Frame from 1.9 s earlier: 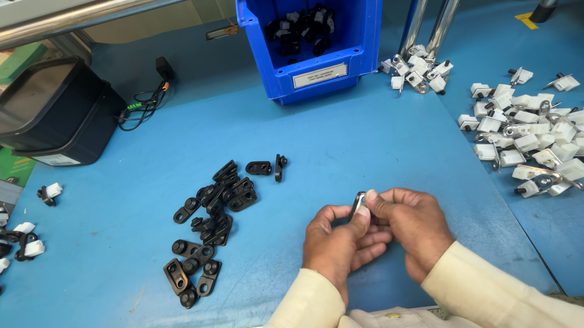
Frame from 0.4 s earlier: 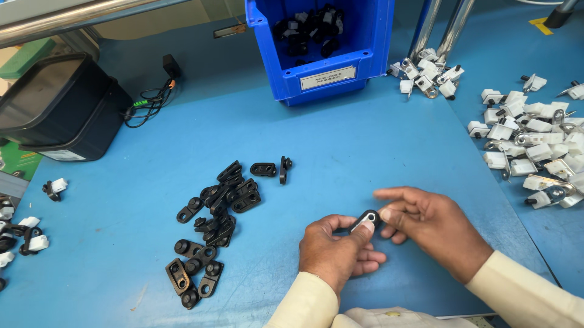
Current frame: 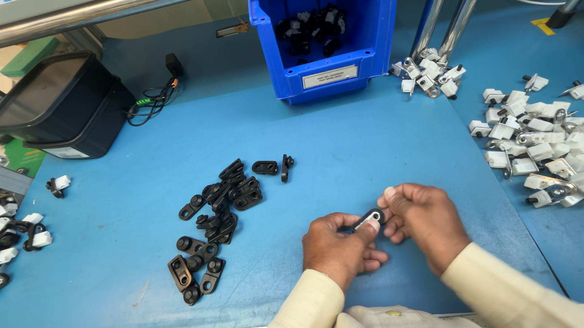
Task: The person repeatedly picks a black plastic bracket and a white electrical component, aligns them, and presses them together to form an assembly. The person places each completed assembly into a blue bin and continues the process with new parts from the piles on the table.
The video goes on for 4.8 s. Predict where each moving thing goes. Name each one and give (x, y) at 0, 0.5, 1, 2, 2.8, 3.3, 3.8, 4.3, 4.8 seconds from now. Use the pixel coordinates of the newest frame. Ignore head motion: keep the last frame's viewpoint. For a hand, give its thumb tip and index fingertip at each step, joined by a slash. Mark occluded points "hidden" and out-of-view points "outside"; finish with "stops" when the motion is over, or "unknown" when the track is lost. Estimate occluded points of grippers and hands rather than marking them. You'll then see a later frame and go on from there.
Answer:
black and white switch assembly: (368, 220) (367, 220) (333, 141) hidden hidden hidden hidden hidden hidden
black plastic bracket: (286, 167) (286, 167) (286, 167) (286, 167) (325, 202) (328, 210) (341, 217) (355, 229) (352, 225)
white switch with metal tab: hidden hidden hidden (393, 180) (402, 198) (395, 202) (357, 221) (356, 220) (348, 222)
left hand: (374, 224)/(366, 226) (363, 234)/(354, 217) (339, 243)/(329, 223) (271, 194)/(266, 181) (303, 205)/(299, 195) (315, 201)/(308, 202) (322, 213)/(316, 218) (340, 230)/(327, 233) (331, 230)/(336, 229)
right hand: (384, 201)/(374, 208) (375, 220)/(369, 210) (354, 145)/(346, 130) (387, 184)/(388, 162) (398, 199)/(402, 189) (388, 211)/(395, 191) (356, 225)/(358, 204) (355, 229)/(357, 210) (349, 231)/(349, 211)

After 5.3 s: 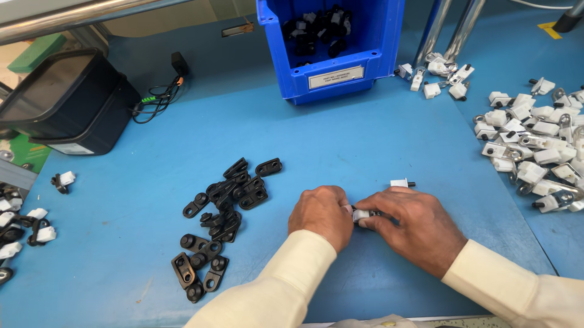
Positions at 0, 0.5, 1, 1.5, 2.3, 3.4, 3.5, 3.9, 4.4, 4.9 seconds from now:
black plastic bracket: (360, 221) (355, 208) (368, 214) (363, 215) (357, 218) (354, 219) (358, 220) (360, 219) (349, 218) (355, 221)
white switch with metal tab: (362, 215) (361, 203) (363, 198) (361, 199) (358, 204) (355, 215) (359, 217) (359, 216) (348, 215) (352, 218)
left hand: (344, 207)/(344, 213) (379, 216)/(354, 227) (365, 209)/(358, 223) (354, 208)/(355, 219) (365, 210)/(351, 224) (361, 225)/(344, 213) (369, 226)/(353, 209) (364, 227)/(350, 211) (352, 223)/(344, 203) (360, 227)/(349, 208)
right hand: (363, 223)/(357, 204) (365, 204)/(356, 188) (362, 200)/(361, 189) (360, 200)/(357, 187) (356, 205)/(355, 205) (361, 201)/(372, 223) (360, 202)/(376, 225) (371, 212)/(370, 225) (371, 207)/(369, 229) (374, 205)/(367, 228)

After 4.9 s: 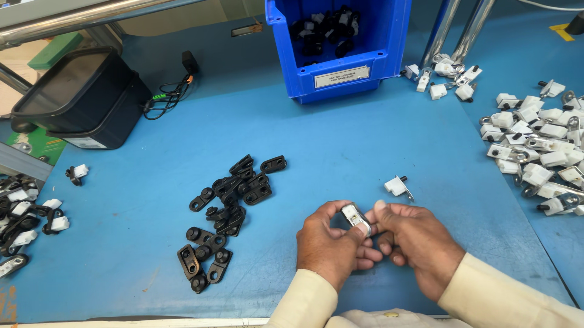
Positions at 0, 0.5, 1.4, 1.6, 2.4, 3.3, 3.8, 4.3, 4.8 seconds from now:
black plastic bracket: (357, 220) (356, 219) (352, 212) (354, 210) (369, 225) (369, 203) (367, 203) (368, 201) (365, 208)
white switch with metal tab: (354, 217) (354, 217) (352, 210) (355, 207) (367, 222) (374, 202) (368, 201) (369, 200) (367, 208)
left hand: (362, 226)/(352, 207) (364, 226)/(351, 206) (363, 217)/(348, 202) (365, 217)/(351, 200) (368, 222)/(362, 215) (375, 201)/(380, 204) (365, 204)/(372, 211) (369, 204)/(369, 205) (370, 210)/(363, 207)
right hand: (376, 204)/(369, 227) (374, 207)/(369, 230) (368, 209)/(367, 226) (368, 206)/(368, 222) (370, 206)/(375, 222) (386, 197)/(384, 211) (389, 192)/(379, 208) (388, 187)/(374, 207) (384, 189)/(376, 208)

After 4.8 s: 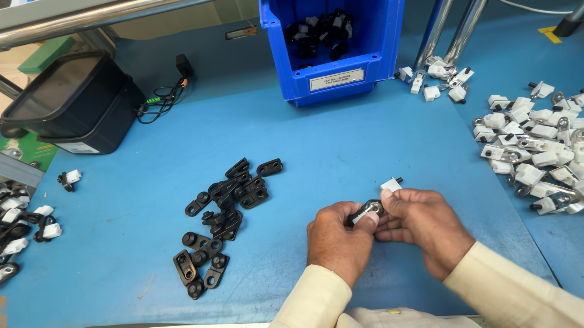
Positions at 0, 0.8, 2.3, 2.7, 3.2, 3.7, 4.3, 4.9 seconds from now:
black plastic bracket: (365, 212) (366, 225) (362, 223) (350, 218) hidden hidden hidden hidden
white switch with metal tab: (367, 212) (366, 225) (361, 222) (353, 213) hidden hidden hidden hidden
black plastic bracket: (269, 168) (269, 168) (269, 168) (269, 168) (269, 168) (270, 165) (349, 212) (371, 222)
white switch with metal tab: (391, 185) (391, 185) (391, 185) (391, 185) (391, 185) (386, 186) (402, 185) (404, 191)
left hand: (371, 215)/(364, 211) (376, 226)/(365, 227) (347, 197)/(357, 216) (346, 223)/(343, 213) (276, 204)/(276, 196) (269, 174)/(268, 161) (342, 202)/(333, 202) (361, 213)/(351, 216)
right hand: (384, 192)/(376, 212) (388, 196)/(382, 210) (374, 222)/(368, 211) (369, 217)/(361, 214) (382, 121)/(381, 115) (371, 193)/(381, 179) (393, 190)/(400, 173) (400, 199)/(406, 178)

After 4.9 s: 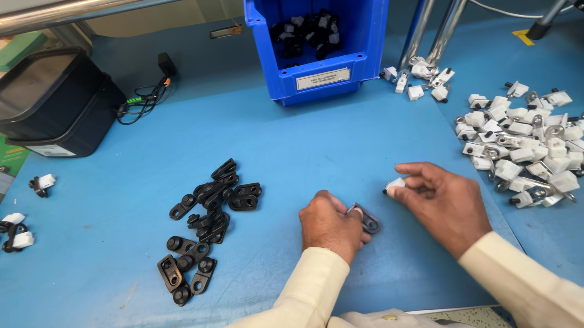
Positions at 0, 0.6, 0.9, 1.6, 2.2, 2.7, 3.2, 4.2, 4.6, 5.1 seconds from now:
black plastic bracket: (364, 219) (373, 228) (380, 229) (372, 226) (375, 229) (374, 217) (384, 225) (385, 228) (373, 223) (371, 232)
white switch with metal tab: (395, 187) (383, 206) (384, 210) (376, 218) (373, 220) (376, 210) (377, 209) (378, 214) (375, 219) (369, 225)
left hand: (355, 209)/(346, 212) (366, 220)/(353, 225) (372, 221)/(361, 228) (357, 218)/(358, 219) (360, 217)/(358, 222) (400, 225)/(368, 235) (375, 216)/(377, 228) (382, 220)/(386, 234) (391, 228)/(387, 246) (373, 233)/(377, 248)
right hand: (393, 194)/(398, 173) (384, 214)/(390, 195) (388, 217)/(389, 201) (380, 233)/(382, 211) (377, 229)/(372, 206) (384, 217)/(374, 203) (380, 212)/(374, 205) (378, 210)/(382, 215) (377, 214)/(375, 211) (372, 222)/(366, 212)

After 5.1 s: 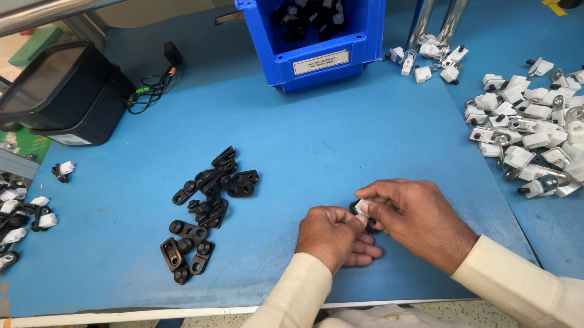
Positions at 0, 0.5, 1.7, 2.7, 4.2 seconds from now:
black plastic bracket: (362, 215) (362, 217) (359, 218) (358, 222) (350, 213)
white switch with metal tab: (362, 209) (360, 210) (358, 215) (355, 220) (348, 211)
left hand: (363, 216)/(367, 231) (367, 220)/(362, 229) (366, 225)/(352, 202) (370, 235)/(359, 211) (357, 220)/(348, 203)
right hand: (361, 205)/(357, 195) (367, 196)/(363, 199) (370, 198)/(369, 219) (359, 213)/(369, 233) (366, 199)/(362, 223)

